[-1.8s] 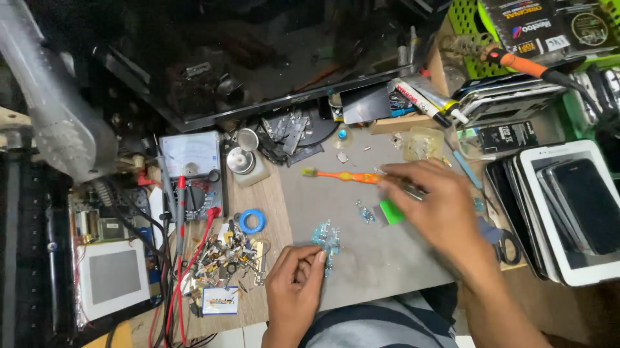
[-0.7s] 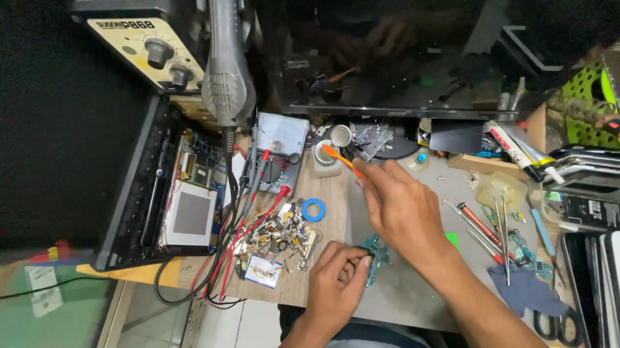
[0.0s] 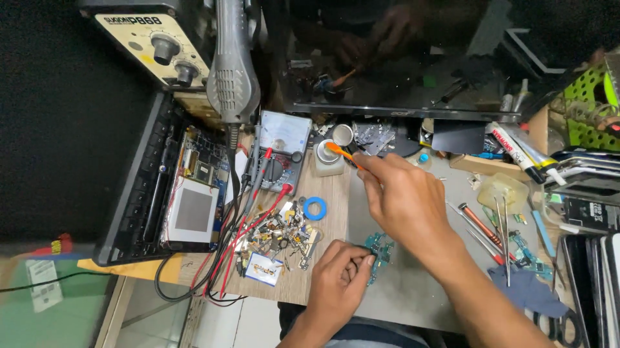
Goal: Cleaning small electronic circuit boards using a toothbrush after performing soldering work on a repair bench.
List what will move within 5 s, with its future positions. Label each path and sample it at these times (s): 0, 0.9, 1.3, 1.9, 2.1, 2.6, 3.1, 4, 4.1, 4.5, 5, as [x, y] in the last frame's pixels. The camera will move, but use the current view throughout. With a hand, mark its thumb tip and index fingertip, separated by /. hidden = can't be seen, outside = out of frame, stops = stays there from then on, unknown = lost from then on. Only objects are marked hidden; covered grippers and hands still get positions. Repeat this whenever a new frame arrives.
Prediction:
orange toothbrush: [356, 163] [385, 174] [445, 275] [421, 276] [418, 266] [415, 265] [416, 264] [430, 277] [418, 269] [426, 272] [424, 268]
left hand: [370, 259]/[371, 259] [376, 270]/[374, 265] [384, 281]/[384, 268] [386, 265]/[388, 257] stops
right hand: [367, 176]/[356, 159] [388, 184]/[381, 167] [455, 294]/[447, 270] [435, 299]/[422, 272] [431, 289]/[421, 261] [430, 289]/[419, 260] [429, 287]/[418, 260] [455, 305]/[435, 271] [433, 292]/[419, 263] [445, 299]/[428, 266] [447, 290]/[428, 263]

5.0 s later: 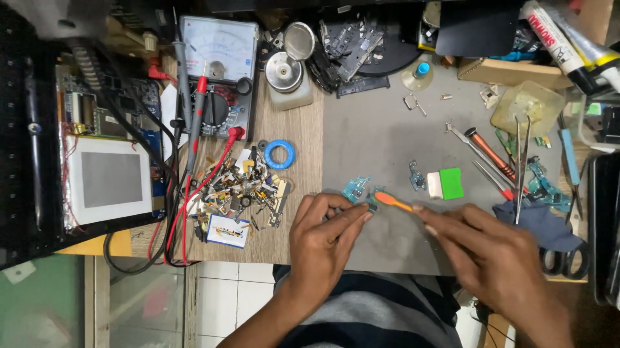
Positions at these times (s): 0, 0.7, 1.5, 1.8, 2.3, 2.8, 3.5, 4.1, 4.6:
orange toothbrush: [415, 211] [417, 205] [411, 203] [404, 215] [407, 219] [414, 215] [411, 215] [408, 209] [456, 175]
right hand: [440, 234]/[419, 206] [436, 228]/[421, 202] [428, 225]/[413, 202] [424, 240]/[405, 210] [428, 242]/[409, 213] [438, 237]/[415, 210] [433, 237]/[414, 209] [423, 234]/[407, 203] [463, 190]/[455, 162]

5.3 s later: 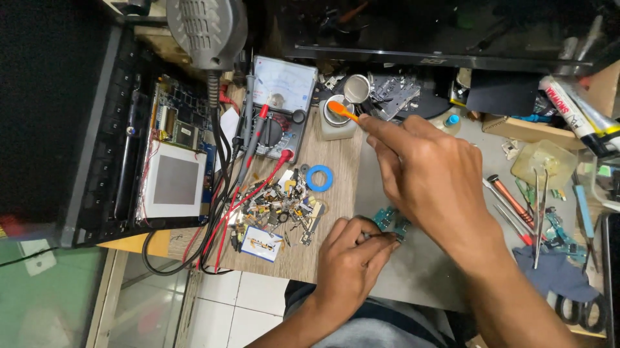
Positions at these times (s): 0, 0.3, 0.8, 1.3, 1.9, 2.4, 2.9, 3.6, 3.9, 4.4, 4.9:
orange toothbrush: [366, 124] [445, 214] [441, 238] [436, 236] [424, 231] [420, 232] [417, 233] [419, 235] [422, 237] [431, 229] [431, 228]
small blue circuit board: [401, 228] [401, 221] [413, 221] [418, 222] [426, 227] stops
left hand: [394, 241]/[398, 236] [395, 243]/[396, 233] [396, 243]/[397, 232] [395, 243]/[399, 232] [384, 237]/[369, 209] [381, 230]/[376, 213] stops
right hand: [383, 140]/[365, 121] [456, 233]/[441, 205] [455, 265]/[443, 234] [456, 262]/[440, 233] [447, 256]/[427, 227] [442, 254]/[420, 233] [439, 257]/[417, 232] [439, 259]/[418, 231] [443, 259]/[423, 235] [449, 253]/[433, 225] [447, 252]/[436, 224]

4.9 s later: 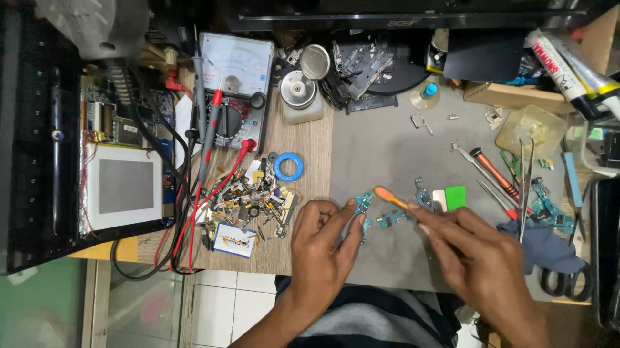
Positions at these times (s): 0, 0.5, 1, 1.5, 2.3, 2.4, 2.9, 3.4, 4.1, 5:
orange toothbrush: [413, 210] [404, 212] [408, 218] [401, 223] [408, 210] [398, 224] [405, 214] [414, 205] [423, 215] [413, 203]
right hand: [430, 234]/[417, 206] [425, 234]/[407, 208] [430, 240]/[412, 214] [420, 244]/[404, 219] [430, 236]/[414, 207] [421, 245]/[399, 220] [429, 237]/[410, 209] [433, 228]/[417, 203] [442, 237]/[433, 204] [435, 214]/[410, 200]

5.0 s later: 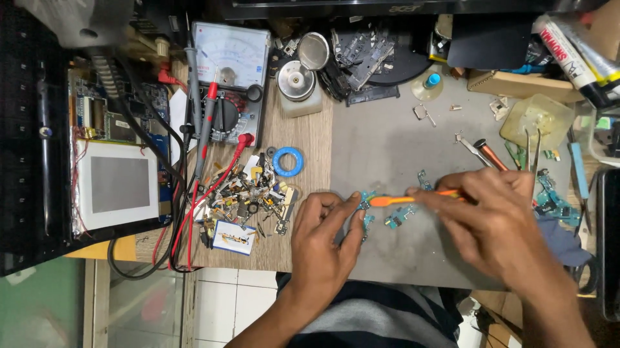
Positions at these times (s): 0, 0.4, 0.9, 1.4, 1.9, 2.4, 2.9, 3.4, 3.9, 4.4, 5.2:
right hand: [439, 209]/[413, 196] [431, 213]/[402, 200] [436, 215]/[413, 199] [444, 203]/[427, 190] [441, 209]/[422, 193] [431, 222]/[410, 203] [437, 220]/[413, 204] [444, 207]/[426, 192] [445, 206]/[427, 191] [431, 222]/[405, 205] [438, 201]/[419, 189]

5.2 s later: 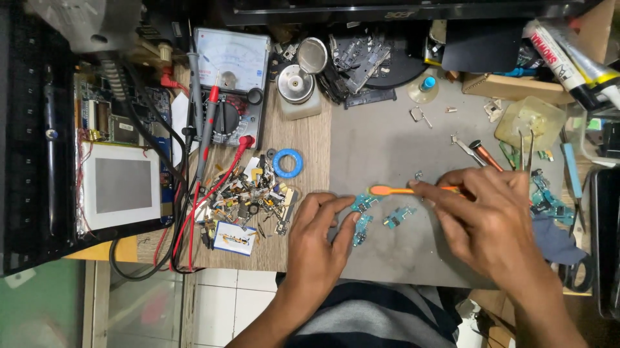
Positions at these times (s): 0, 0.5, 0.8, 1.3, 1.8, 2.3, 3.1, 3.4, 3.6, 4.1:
orange toothbrush: [417, 190] [412, 202] [408, 207] [465, 190] [448, 215] [447, 208] [489, 217] stops
small blue circuit board: [363, 202] [361, 203] [364, 202] [366, 205] [388, 225] [388, 227] [402, 239] stops
left hand: [355, 215]/[354, 198] [356, 214]/[354, 198] [355, 215]/[354, 199] [354, 216]/[352, 216] [378, 229]/[378, 215] [378, 233]/[381, 221] [387, 254]/[397, 259] [393, 262]/[400, 259] stops
right hand: [434, 201]/[416, 189] [432, 215]/[408, 201] [431, 216]/[404, 203] [478, 204]/[471, 171] [411, 225]/[405, 213] [411, 225]/[402, 214] [424, 244]/[420, 230] stops

